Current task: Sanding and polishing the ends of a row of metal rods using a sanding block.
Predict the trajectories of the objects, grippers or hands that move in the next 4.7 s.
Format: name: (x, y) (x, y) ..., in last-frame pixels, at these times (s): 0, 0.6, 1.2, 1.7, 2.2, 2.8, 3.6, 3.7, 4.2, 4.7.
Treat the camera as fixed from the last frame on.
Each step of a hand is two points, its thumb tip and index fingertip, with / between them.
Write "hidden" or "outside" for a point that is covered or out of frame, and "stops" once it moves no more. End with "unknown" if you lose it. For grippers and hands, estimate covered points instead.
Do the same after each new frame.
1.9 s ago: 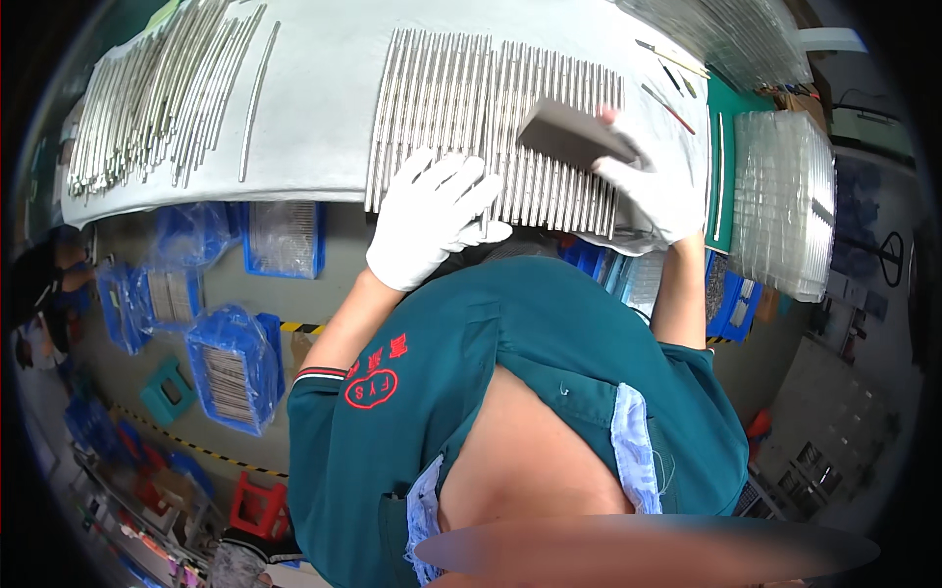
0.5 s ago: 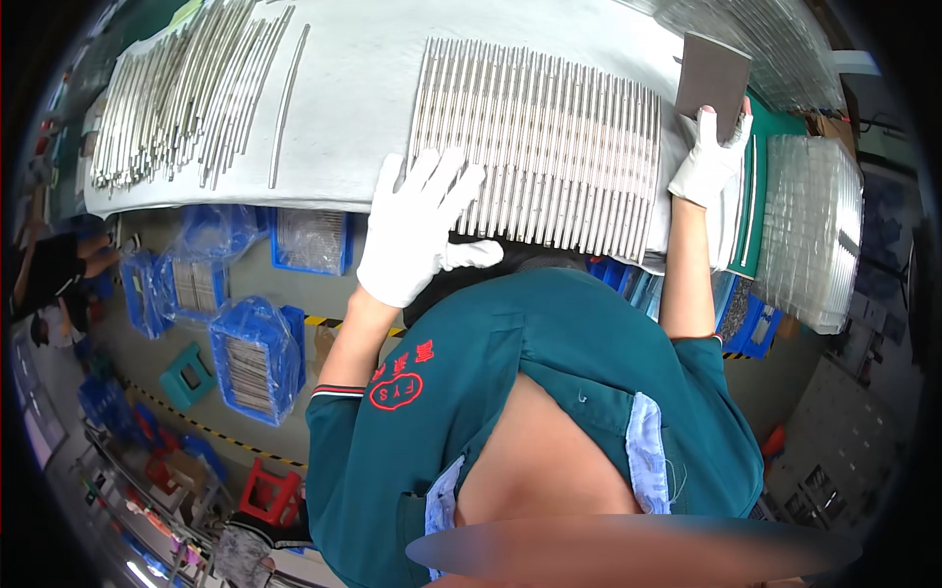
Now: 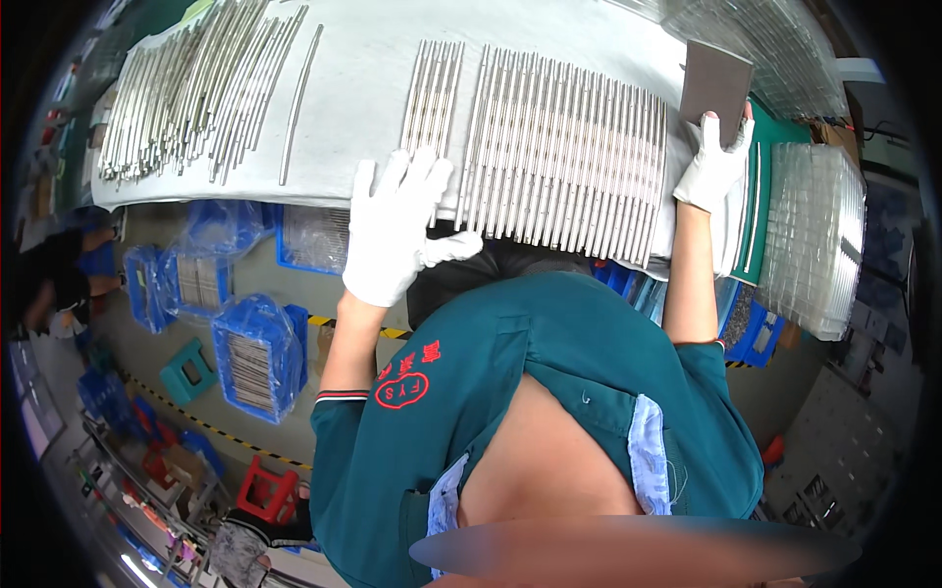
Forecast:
dark sanding block: (717, 87) (738, 98) (734, 101) (735, 101) (741, 106) (739, 105) (738, 106) (734, 107) stops
row of metal rods: (542, 148) (545, 149) (551, 151) (544, 154) (551, 154) (512, 140) (507, 126) (496, 127) stops
left hand: (479, 245)/(441, 164) (460, 231)/(419, 159) (504, 255)/(480, 171) (530, 264)/(509, 180) (525, 255)/(507, 170) (520, 263)/(515, 179) (528, 255)/(525, 178) (551, 261)/(558, 184) (560, 268)/(574, 192) (561, 272)/(576, 195)
right hand: (708, 109)/(743, 101) (740, 131)/(741, 107) (728, 121)/(751, 111) (731, 123)/(750, 114) (735, 128)/(751, 119) (733, 127)/(751, 118) (731, 126)/(748, 116) (730, 125)/(749, 117) stops

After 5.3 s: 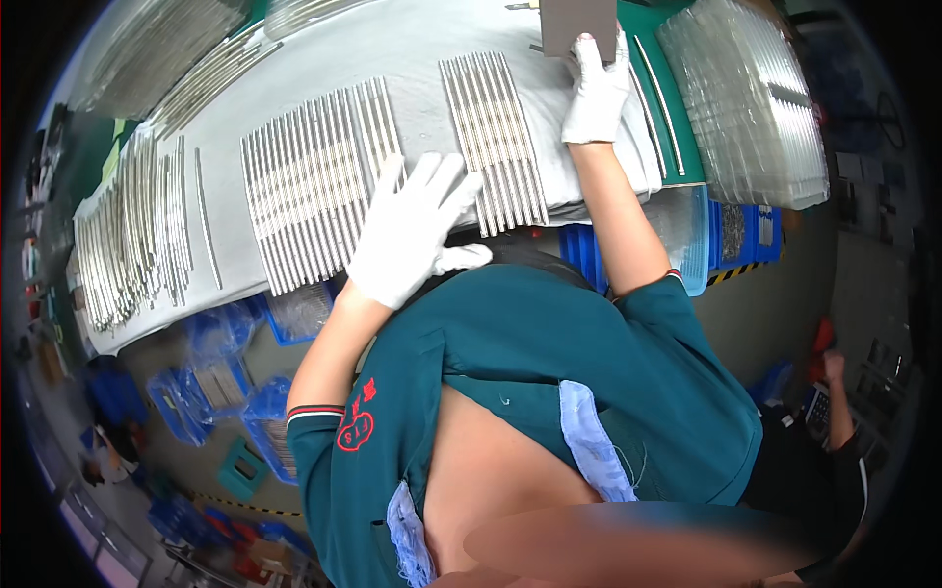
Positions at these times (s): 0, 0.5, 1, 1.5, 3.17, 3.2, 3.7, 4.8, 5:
dark sanding block: (577, 24) (578, 25) (581, 25) (583, 24) (485, 98) (482, 99) (455, 104) (542, 25) (543, 24)
left hand: (488, 256)/(473, 175) (490, 263)/(482, 180) (516, 257)/(517, 174) (520, 255)/(521, 173) (493, 233)/(486, 191) (495, 235)/(487, 193) (489, 235)/(493, 186) (489, 238)/(487, 182) (493, 239)/(483, 179)

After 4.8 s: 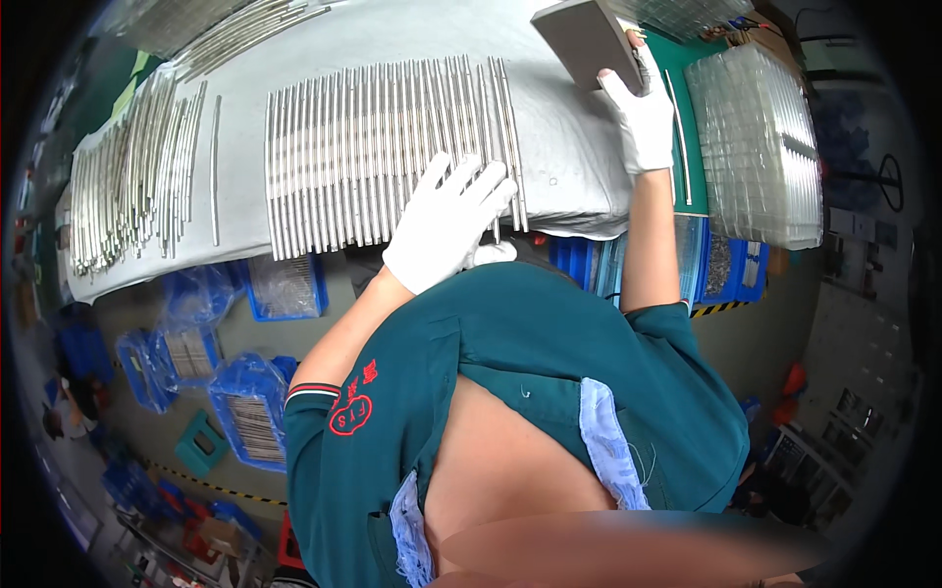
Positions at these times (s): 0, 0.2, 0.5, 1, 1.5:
dark sanding block: (586, 44) (586, 44) (606, 48) (584, 43) (585, 45)
left hand: (501, 236)/(508, 182) (503, 238)/(505, 177) (498, 247)/(489, 175) (529, 256)/(546, 200) (520, 254)/(532, 200)
right hand: (596, 73)/(622, 33) (587, 64)/(624, 36) (602, 68)/(642, 48) (588, 67)/(627, 44) (585, 67)/(625, 41)

